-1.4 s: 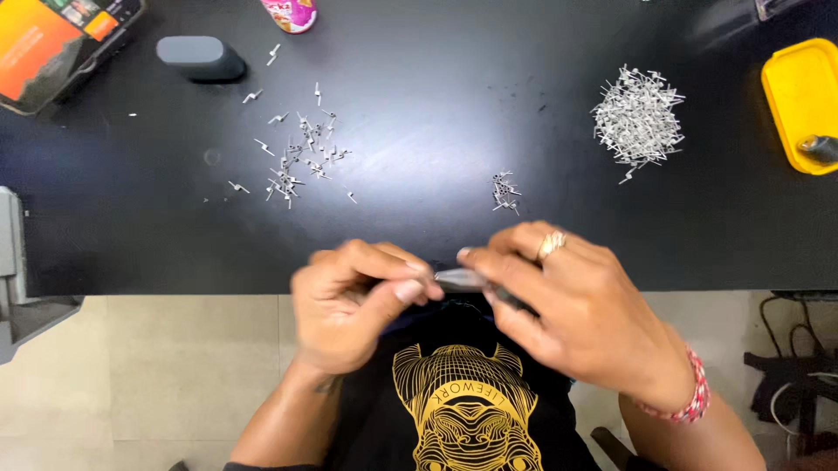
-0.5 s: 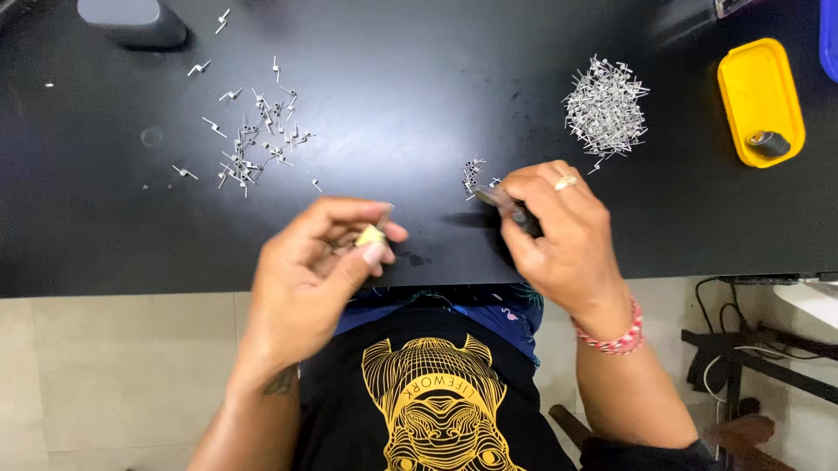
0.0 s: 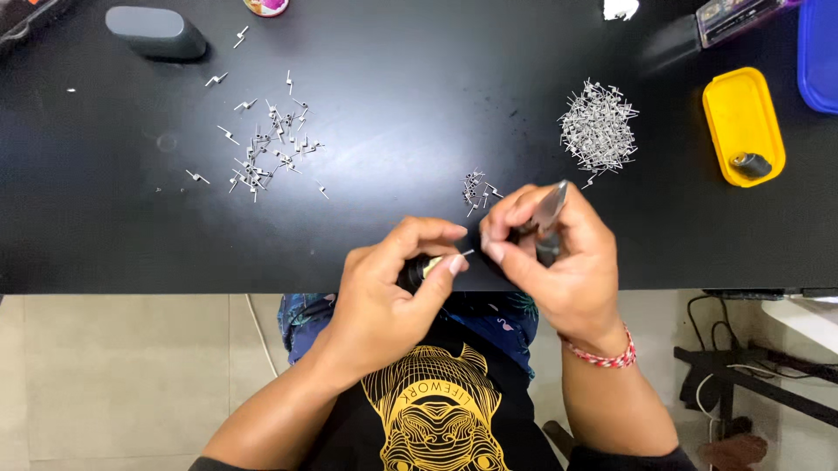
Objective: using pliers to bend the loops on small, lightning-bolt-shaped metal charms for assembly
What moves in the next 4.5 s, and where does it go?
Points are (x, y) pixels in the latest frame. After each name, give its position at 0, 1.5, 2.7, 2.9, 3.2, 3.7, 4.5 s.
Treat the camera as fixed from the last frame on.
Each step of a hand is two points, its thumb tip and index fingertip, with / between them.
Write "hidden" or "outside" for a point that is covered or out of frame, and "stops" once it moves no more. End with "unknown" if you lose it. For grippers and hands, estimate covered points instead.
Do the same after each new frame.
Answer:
black-handled needle-nose pliers: (547, 225) (468, 250) (472, 270) (470, 269) (475, 260) (459, 270) (531, 195)
black-handled awl with yellow collar: (422, 271) (392, 281) (391, 287) (392, 287) hidden hidden (386, 254)
small lightning-bolt metal charm: (484, 245) (420, 232) (420, 255) (418, 255) (414, 252) (408, 262) hidden
left hand: (453, 260)/(455, 237) (408, 240)/(421, 231) (414, 272)/(403, 271) (409, 259)/(413, 251) (409, 262)/(404, 240) (399, 266)/(400, 263) (410, 246)/(416, 221)
right hand: (490, 238)/(515, 223) (474, 254)/(447, 234) (467, 277)/(450, 255) (474, 275)/(451, 252) (483, 258)/(455, 237) (471, 265)/(446, 245) (508, 200)/(506, 193)

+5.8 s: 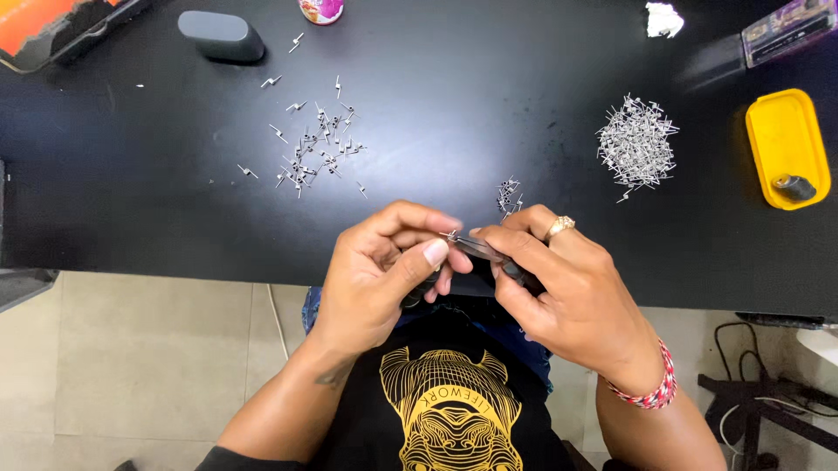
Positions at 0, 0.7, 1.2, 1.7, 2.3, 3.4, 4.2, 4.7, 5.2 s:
black-handled needle-nose pliers: (498, 258) (491, 273) (497, 276) (507, 264) (487, 302) (488, 286) (489, 290) (497, 283) (547, 215)
black-handled awl with yellow collar: (422, 281) (416, 283) (423, 309) hidden hidden (417, 304) (421, 306) (423, 307) (292, 227)
small lightning-bolt metal charm: (452, 237) (443, 253) (451, 261) (438, 248) (439, 298) (439, 275) (439, 279) (444, 272) hidden
left hand: (441, 246)/(451, 231) (438, 245)/(439, 252) (447, 274)/(432, 273) (438, 258)/(430, 233) (428, 294)/(426, 290) (425, 279)/(429, 274) (436, 288)/(428, 275) (434, 283)/(432, 273) (316, 217)/(292, 154)
right hand: (506, 264)/(480, 239) (504, 280)/(472, 259) (502, 280)/(479, 257) (516, 265)/(487, 239) (501, 295)/(473, 275) (492, 284)/(471, 261) (500, 292)/(473, 273) (504, 287)/(483, 259) (549, 214)/(542, 206)

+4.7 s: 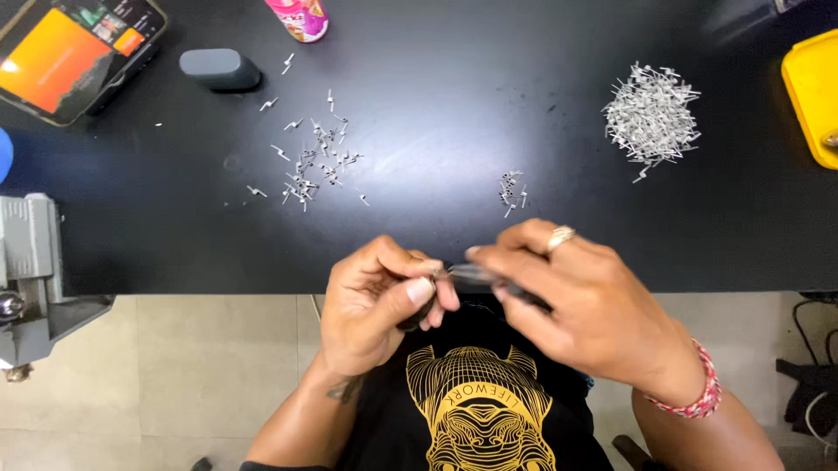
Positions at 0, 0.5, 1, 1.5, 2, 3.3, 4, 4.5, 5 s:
black-handled needle-nose pliers: (495, 280) (550, 204) (576, 200) (535, 216) (538, 219) (498, 254) (500, 270) (508, 264) (492, 274)
black-handled awl with yellow collar: (419, 310) (294, 242) (430, 271) (437, 276) (438, 272) (420, 286) (424, 277) hidden hidden
small lightning-bolt metal charm: hidden hidden hidden (486, 250) (489, 247) (447, 238) (450, 254) (441, 254) (445, 268)
left hand: (429, 286)/(426, 276) (315, 230)/(286, 172) (460, 261)/(470, 245) (476, 257)/(478, 257) (484, 249)/(476, 258) (437, 244)/(441, 239) (447, 273)/(437, 270) (437, 262)/(432, 226) (437, 272)/(438, 267)
right hand: (504, 284)/(478, 257) (553, 202)/(544, 195) (517, 214)/(538, 204) (495, 242)/(513, 221) (498, 243)/(516, 223) (506, 257)/(479, 234) (504, 276)/(475, 255) (515, 269)/(482, 243) (506, 270)/(472, 249)

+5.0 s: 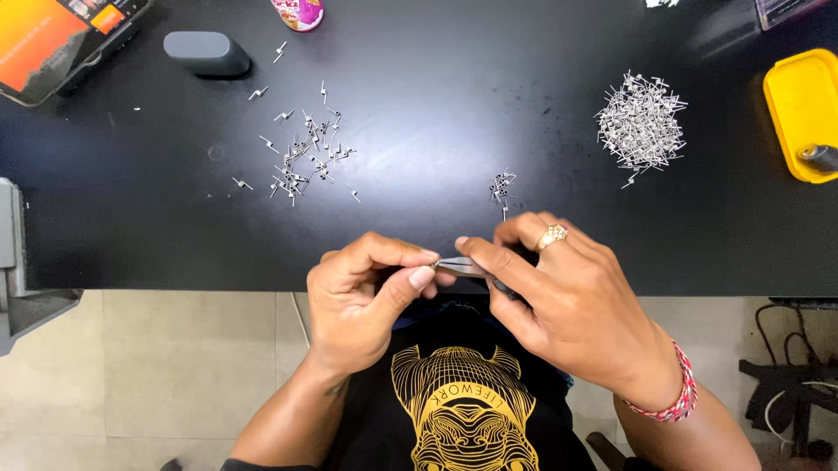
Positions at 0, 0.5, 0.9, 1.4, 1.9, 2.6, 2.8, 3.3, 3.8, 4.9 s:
black-handled needle-nose pliers: (483, 271) (480, 306) (479, 305) (550, 213) (548, 223) (497, 256) (492, 252) (492, 254) (487, 264) (495, 264)
black-handled awl with yellow collar: hidden hidden hidden (262, 233) (420, 273) (410, 279) (413, 279) (400, 256) (388, 265) hidden
small lightning-bolt metal charm: (436, 264) (416, 322) (411, 318) hidden hidden hidden hidden hidden hidden hidden
small lightning-bolt metal charm: hidden hidden hidden hidden (487, 240) (434, 230) (438, 233) (437, 230) (434, 245) (432, 256)
left hand: (428, 268)/(429, 263) (408, 315)/(408, 303) (393, 319)/(395, 312) (246, 189)/(254, 188) (455, 263)/(464, 248) (424, 242)/(428, 237) (427, 242)/(430, 240) (433, 244)/(433, 225) (433, 260)/(423, 248) (432, 264)/(413, 213)
right hand: (497, 267)/(464, 245) (488, 296)/(458, 272) (492, 295)/(465, 271) (543, 210)/(535, 201) (492, 233)/(511, 226) (504, 263)/(478, 236) (499, 258)/(472, 230) (504, 265)/(476, 237) (498, 277)/(466, 251) (504, 266)/(475, 239)

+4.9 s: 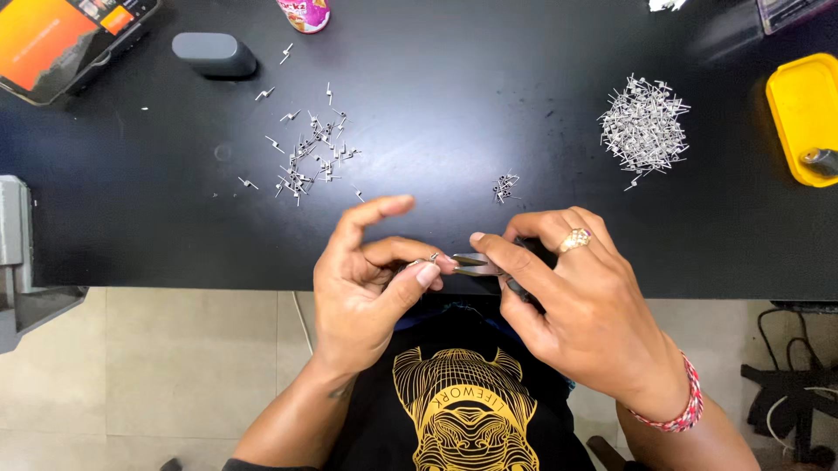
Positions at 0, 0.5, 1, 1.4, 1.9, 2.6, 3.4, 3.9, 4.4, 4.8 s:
black-handled needle-nose pliers: (498, 267) (485, 272) (493, 311) (470, 319) (524, 218) (538, 217) (542, 186) (538, 228) (499, 246) (498, 245)
black-handled awl with yellow collar: hidden hidden hidden hidden (284, 229) (436, 258) (431, 257) (437, 262) (422, 271) (415, 248)
small lightning-bolt metal charm: (435, 258) (441, 268) (412, 324) (420, 326) (301, 199) hidden hidden hidden hidden hidden
small lightning-bolt metal charm: hidden hidden hidden hidden hidden hidden hidden (482, 242) (449, 226) (452, 221)
left hand: (435, 266)/(416, 216) (432, 268)/(433, 263) (411, 319)/(412, 305) (413, 323)/(417, 319) (272, 188)/(283, 188) (452, 262)/(464, 238) (460, 254)/(472, 238) (474, 250)/(475, 245) (438, 236)/(442, 229) (449, 243)/(452, 219)
right hand: (506, 269)/(478, 242) (496, 274)/(468, 245) (498, 306)/(470, 280) (490, 303)/(457, 286) (539, 224)/(521, 217) (549, 209)/(531, 208) (542, 193)/(533, 186) (496, 240)/(515, 234) (507, 252)/(480, 223) (509, 259)/(485, 229)

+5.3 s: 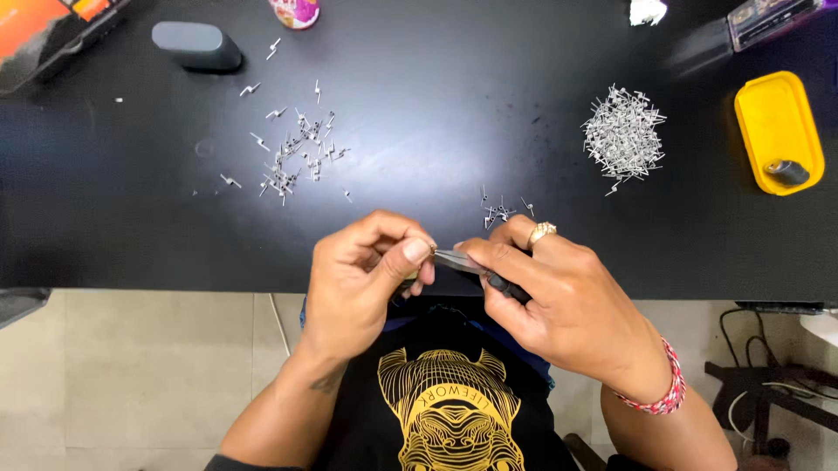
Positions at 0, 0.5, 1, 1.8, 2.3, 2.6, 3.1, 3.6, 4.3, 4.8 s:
black-handled needle-nose pliers: (481, 268) (485, 271) (495, 261) (566, 239) (543, 218) (543, 242) (498, 259) (483, 252) (476, 268) (485, 273)
black-handled awl with yellow collar: (403, 283) (409, 305) hidden hidden (390, 235) (435, 275) (405, 280) (406, 286) (399, 285) (408, 310)
small lightning-bolt metal charm: hidden hidden hidden hidden hidden (484, 258) (430, 231) (434, 234) (427, 253) (435, 261)
left hand: (423, 243)/(425, 250) (432, 277)/(419, 273) (426, 258)/(418, 231) (359, 237)/(349, 233) (399, 234)/(400, 215) (471, 268)/(467, 240) (422, 241)/(429, 235) (425, 248)/(435, 232) (418, 246)/(420, 254) (431, 280)/(418, 275)
right hand: (492, 278)/(459, 256) (492, 275)/(468, 254) (506, 260)/(474, 237) (552, 250)/(542, 241) (532, 215)/(527, 208) (494, 256)/(522, 250) (497, 263)/(480, 241) (492, 254)/(469, 232) (490, 277)/(462, 257) (488, 276)/(472, 260)

